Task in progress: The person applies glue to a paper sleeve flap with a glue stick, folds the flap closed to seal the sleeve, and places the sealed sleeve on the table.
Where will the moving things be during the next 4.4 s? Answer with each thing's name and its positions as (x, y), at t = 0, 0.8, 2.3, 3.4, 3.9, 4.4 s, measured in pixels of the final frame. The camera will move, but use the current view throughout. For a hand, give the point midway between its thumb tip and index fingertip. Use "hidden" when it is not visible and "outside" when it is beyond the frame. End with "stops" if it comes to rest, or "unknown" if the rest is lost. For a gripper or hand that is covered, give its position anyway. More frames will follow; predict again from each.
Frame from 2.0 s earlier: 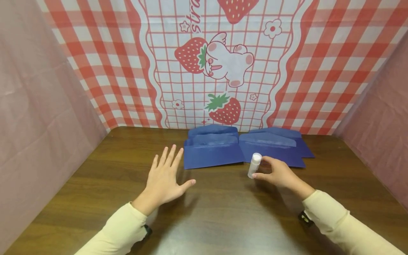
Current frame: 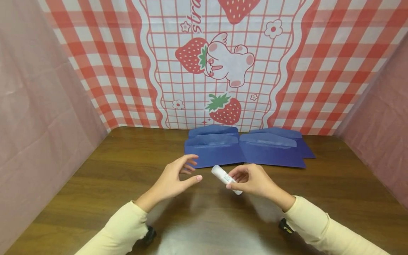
translucent glue stick cap: (217, 171) (208, 175) (211, 179) stops
left hand: (204, 167) (209, 172) (217, 179) stops

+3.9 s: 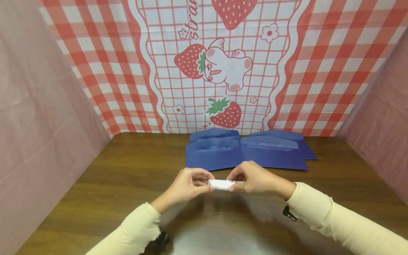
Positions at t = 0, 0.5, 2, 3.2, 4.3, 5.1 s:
translucent glue stick cap: (212, 184) (210, 184) (210, 180) (209, 186) (209, 176) (209, 181)

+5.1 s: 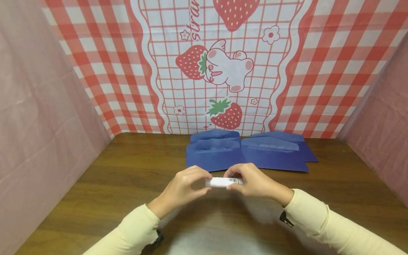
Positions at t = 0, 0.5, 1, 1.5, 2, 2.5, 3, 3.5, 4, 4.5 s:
white glue stick: (225, 182) (225, 184) (223, 183) (220, 184) (220, 186) (220, 186) (227, 181) (232, 181) (234, 183) (230, 182)
translucent glue stick cap: (209, 182) (207, 184) (206, 184) (203, 185) (201, 187) (201, 187) (194, 184) (168, 187) (157, 193) hidden
left hand: (215, 183) (214, 184) (212, 184) (208, 184) (206, 187) (205, 187) (197, 184) (173, 187) (164, 193) (194, 176)

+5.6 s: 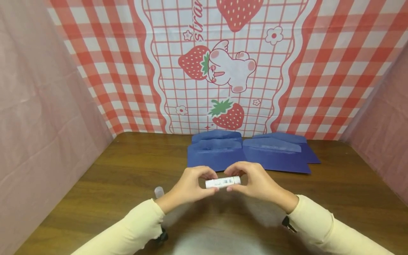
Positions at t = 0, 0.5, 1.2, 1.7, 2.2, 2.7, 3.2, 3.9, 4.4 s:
white glue stick: (223, 182) (218, 177) (221, 180) (219, 191) (218, 186) (217, 179) (217, 169) (221, 171) (224, 179)
left hand: (221, 184) (216, 179) (218, 182) (226, 186) (225, 182) (225, 176) (224, 171) (223, 174) (226, 182)
right hand: (230, 181) (236, 175) (234, 176) (227, 179) (223, 175) (225, 169) (225, 166) (231, 164) (235, 171)

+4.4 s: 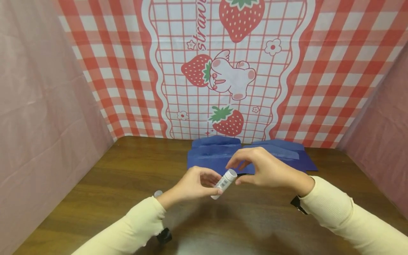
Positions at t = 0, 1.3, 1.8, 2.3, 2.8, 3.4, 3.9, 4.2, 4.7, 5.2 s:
white glue stick: (224, 183) (223, 185) (220, 180) (220, 188) (219, 197) (220, 190) (220, 184) (219, 182) (216, 187) (216, 190)
left hand: (226, 186) (225, 188) (223, 183) (223, 189) (221, 198) (222, 193) (222, 188) (221, 186) (218, 188) (217, 192)
right hand: (234, 175) (235, 176) (235, 173) (231, 176) (232, 187) (233, 180) (232, 176) (232, 175) (229, 180) (227, 180)

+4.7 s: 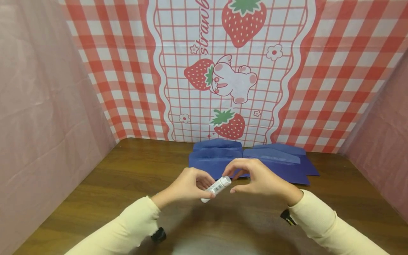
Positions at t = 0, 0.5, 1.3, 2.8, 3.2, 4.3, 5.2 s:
white glue stick: (216, 189) (216, 193) (219, 184) (220, 177) (224, 175) (243, 152) (245, 154)
blue paper sleeve: (216, 164) (216, 164) (216, 164) (216, 164) (216, 164) (218, 166) (216, 174)
left hand: (218, 191) (218, 195) (220, 189) (221, 182) (220, 178) (199, 151) (193, 157)
right hand: (230, 183) (228, 183) (230, 177) (224, 176) (228, 173) (247, 149) (249, 151)

